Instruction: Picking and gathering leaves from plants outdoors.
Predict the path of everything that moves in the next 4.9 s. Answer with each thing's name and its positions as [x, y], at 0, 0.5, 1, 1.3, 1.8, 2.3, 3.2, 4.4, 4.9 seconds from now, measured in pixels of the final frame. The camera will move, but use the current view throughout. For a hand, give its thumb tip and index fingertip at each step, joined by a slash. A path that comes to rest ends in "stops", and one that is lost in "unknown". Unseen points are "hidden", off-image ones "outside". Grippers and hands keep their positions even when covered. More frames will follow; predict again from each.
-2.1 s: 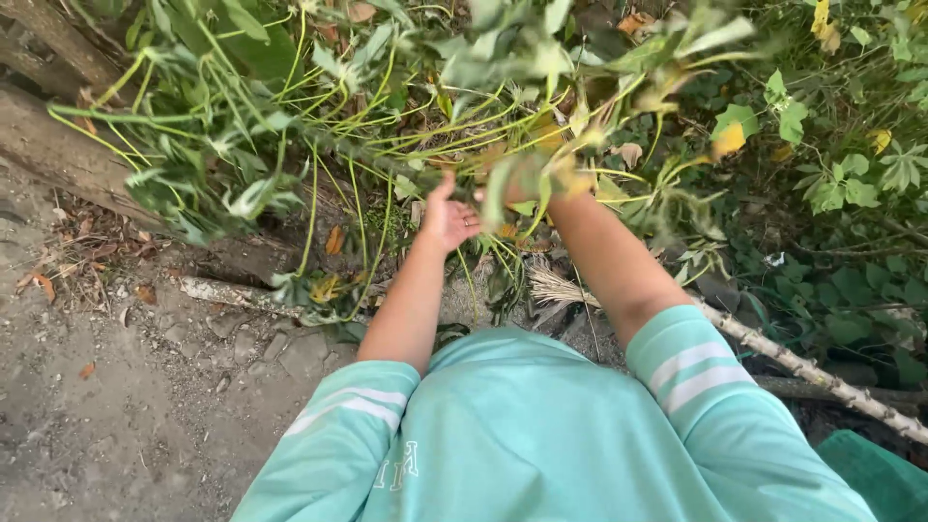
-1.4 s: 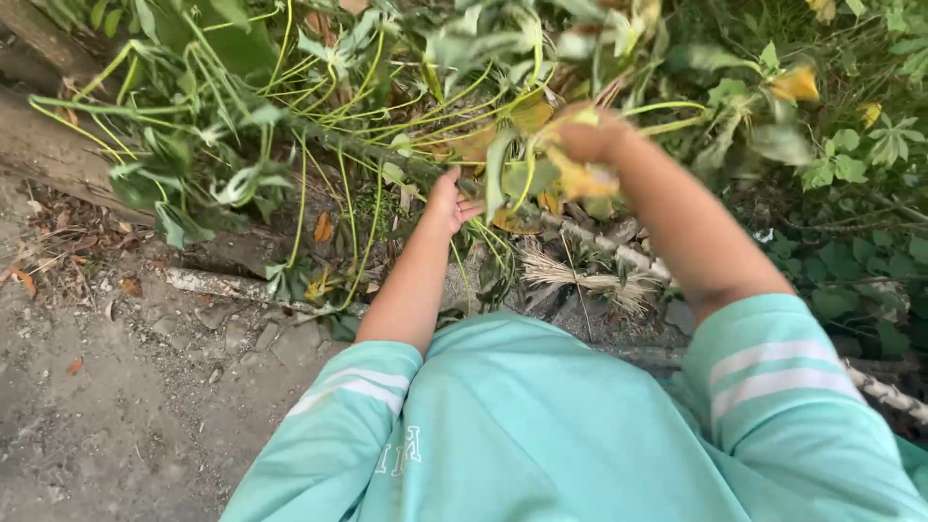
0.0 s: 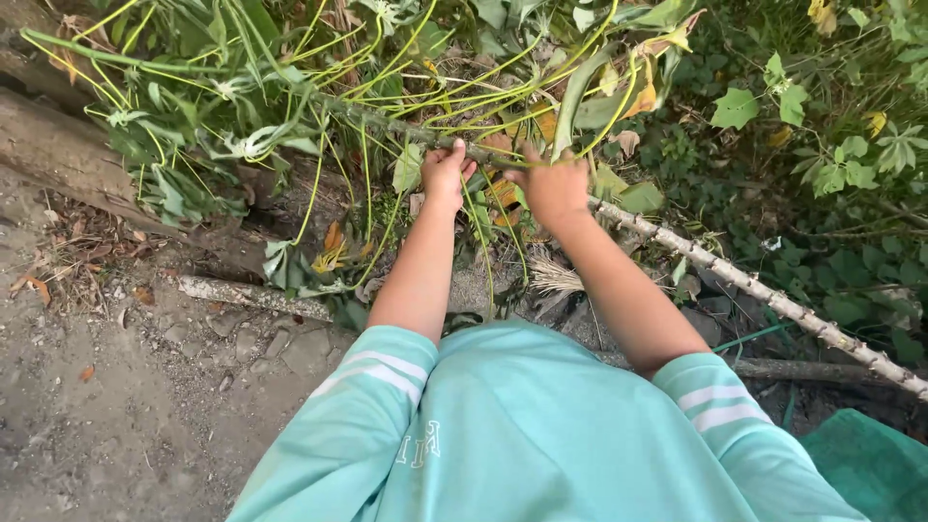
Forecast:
long knobby cassava stalk with leafy top: [471, 152] [466, 144] [460, 151] [459, 148] [453, 153] [460, 150] [490, 183] [503, 135] [501, 148]
handful of long-stemmed cassava leaves: [609, 87] [583, 48] [557, 61] [580, 38] [487, 16] [501, 36] [710, 15] hidden hidden
left hand: [461, 139]/[457, 148] [472, 143]/[458, 146] [474, 157]/[464, 159] [469, 151]/[468, 157] [479, 153]/[471, 161] [490, 156]/[478, 162] [487, 173]/[481, 178] [508, 145]/[510, 138] [503, 155]/[508, 154]
right hand: [503, 175]/[526, 134] [499, 121]/[502, 137] [510, 125]/[514, 144] [509, 127]/[506, 140] [477, 110]/[484, 113] [462, 139]/[474, 131] [718, 93]/[699, 98] [527, 155]/[532, 165] [500, 165]/[509, 173]

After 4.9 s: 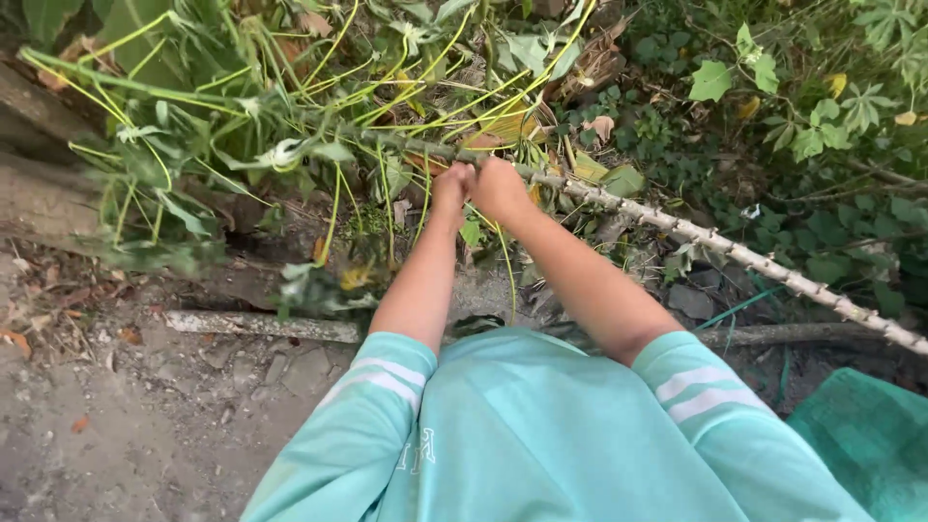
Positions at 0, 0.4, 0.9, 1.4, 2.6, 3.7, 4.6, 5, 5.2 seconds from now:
long knobby cassava stalk with leafy top: [467, 155] [467, 160] [453, 166] [465, 177] [430, 179] [426, 196] [428, 157] [408, 154] [411, 159]
small bunch of wilted cassava leaves: [529, 276] [583, 228] [544, 270] [780, 3] hidden hidden hidden hidden hidden
bunch of pale green cassava leaves: hidden hidden hidden hidden [535, 94] [518, 96] [529, 64] [518, 55] [523, 64]
left hand: [470, 162]/[475, 161] [462, 154]/[476, 166] [459, 164]/[466, 176] [459, 168]/[464, 182] [427, 169]/[443, 178] [461, 196]/[454, 197] [455, 177]/[458, 179] [386, 156]/[399, 157] [396, 161]/[406, 160]
right hand: [467, 173]/[478, 180] [486, 180]/[494, 173] [489, 181]/[488, 174] [596, 7]/outside [439, 172]/[432, 165] [416, 185]/[420, 182] [431, 148]/[437, 145] [421, 150]/[426, 143] [428, 155]/[430, 150]

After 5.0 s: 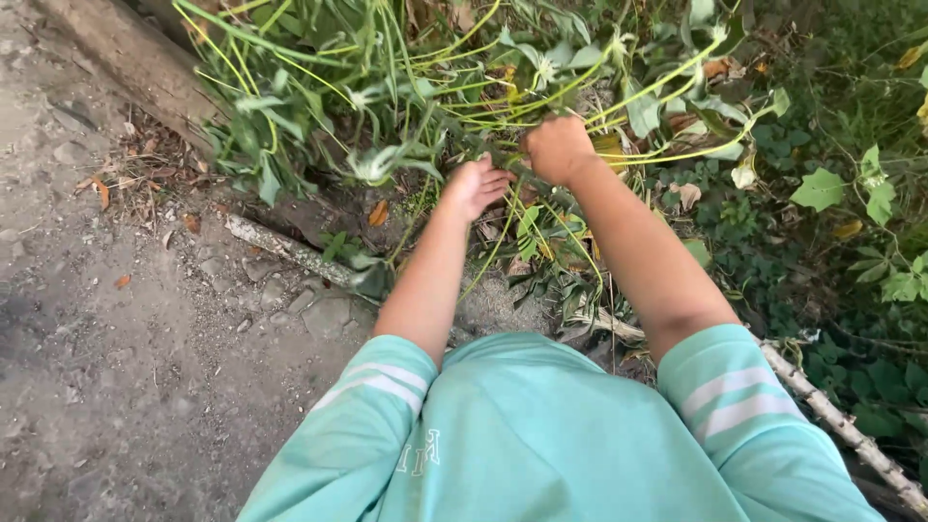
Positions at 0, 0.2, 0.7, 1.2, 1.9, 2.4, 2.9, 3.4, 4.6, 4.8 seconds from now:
long knobby cassava stalk with leafy top: [510, 162] [510, 167] [508, 161] [510, 159] [554, 187] [523, 195] [495, 178] [520, 180] [596, 167] [590, 168]
bunch of pale green cassava leaves: [660, 109] [660, 118] [663, 113] [667, 99] [755, 182] [669, 121] [589, 96] [634, 146] hidden hidden
left hand: [489, 156]/[499, 161] [495, 163]/[503, 165] [493, 163]/[497, 164] [513, 165]/[508, 159] [555, 172]/[553, 175] [529, 185]/[511, 178] [507, 185]/[496, 178] [539, 191]/[535, 186] [583, 165]/[584, 168] [582, 163]/[584, 169]
right hand: [527, 165]/[534, 159] [531, 171]/[534, 166] [527, 159]/[528, 157] [520, 144]/[522, 144] [595, 200]/[595, 188] [571, 186]/[576, 185] [492, 142]/[497, 138] [526, 169]/[515, 156] [617, 237]/[627, 223] [610, 207]/[624, 212]

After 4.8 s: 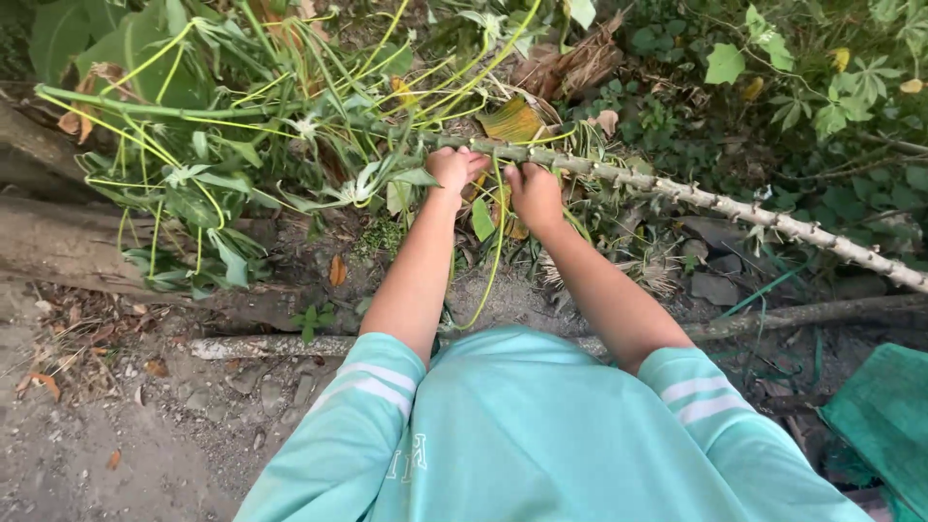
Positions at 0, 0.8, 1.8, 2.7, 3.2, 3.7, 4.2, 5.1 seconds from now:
long knobby cassava stalk with leafy top: [476, 145] [485, 141] [443, 168] [448, 182] [447, 169] [437, 174] stops
large bundle of green cassava leaves: [580, 232] [508, 284] [490, 299] [449, 296] [446, 311] [465, 322] [469, 316] [509, 321]
left hand: [466, 144]/[471, 149] [480, 134]/[484, 155] [433, 184]/[406, 161] [427, 198]/[414, 161] [418, 178]/[413, 145] [405, 180]/[402, 152] [409, 178]/[404, 150] [416, 175]/[412, 146]
right hand: [505, 172]/[520, 170] [522, 149]/[506, 167] [525, 175]/[516, 189] [558, 197]/[551, 203] [545, 210]/[542, 218] [503, 192]/[515, 198] [491, 184]/[493, 194] [469, 197]/[485, 190]

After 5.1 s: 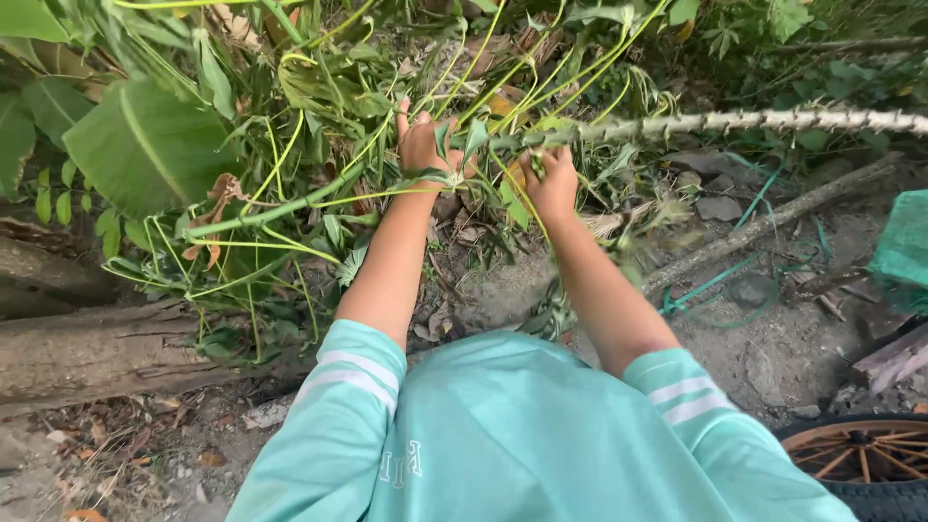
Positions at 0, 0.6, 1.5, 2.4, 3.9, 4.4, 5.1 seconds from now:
large bundle of green cassava leaves: [587, 268] [518, 285] [541, 235] [533, 237] [707, 151] [701, 148] [669, 0]
left hand: [464, 152]/[455, 124] [459, 146]/[452, 118] [452, 151]/[445, 126] [451, 153]/[448, 137] [463, 165]/[450, 141] [458, 165]/[449, 150] [453, 161]/[446, 141]
right hand: [520, 160]/[532, 151] [499, 168]/[507, 173] [574, 139]/[591, 130] [541, 147]/[556, 140] [535, 146]/[527, 138] [522, 171]/[526, 173] [546, 78]/[543, 73]

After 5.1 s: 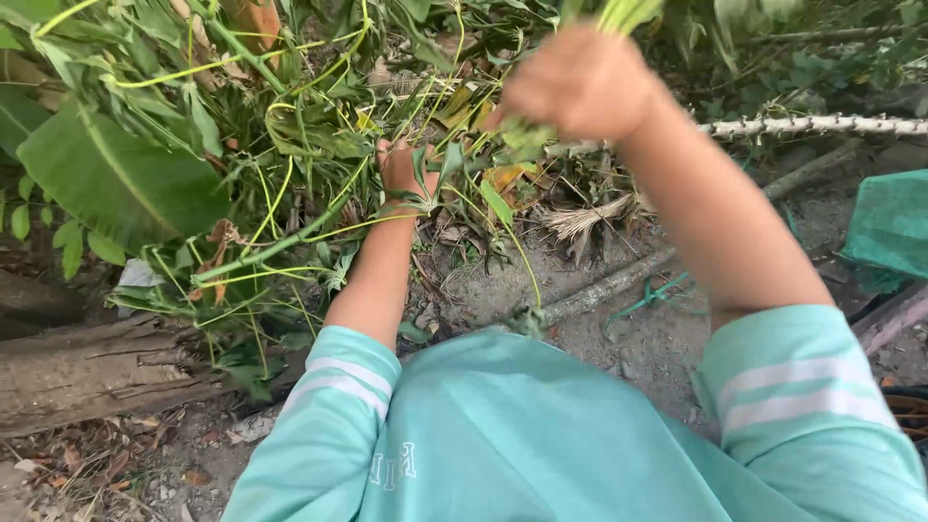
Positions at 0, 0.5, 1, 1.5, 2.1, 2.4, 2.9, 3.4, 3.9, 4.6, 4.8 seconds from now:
long knobby cassava stalk with leafy top: [471, 160] [467, 156] [461, 157] [463, 145] [464, 146] [460, 161] [440, 175] [441, 179] [434, 172] [432, 170] [430, 165]
few thin-stemmed cassava leaves: hidden hidden [515, 253] [490, 250] [492, 252] [493, 263] [488, 268] [484, 273] [473, 282] [496, 227] [506, 204]
left hand: [440, 170]/[433, 150] [444, 166]/[434, 139] [436, 151]/[431, 154] [447, 114]/[441, 128] [449, 102]/[455, 95] [419, 86]/[428, 83] [368, 154]/[355, 181] [389, 186]/[382, 192] [384, 171]/[370, 168] [385, 178]/[379, 176] [386, 176]/[374, 169]
right hand: [532, 90]/[528, 86] [563, 114]/[555, 116] [464, 170]/[475, 176] [488, 151]/[478, 166] [465, 157]/[465, 163] [457, 165]/[459, 171] [449, 181]/[459, 190] [458, 154]/[454, 171] [450, 155]/[445, 185] [441, 181]/[442, 179] [440, 196]/[438, 186]

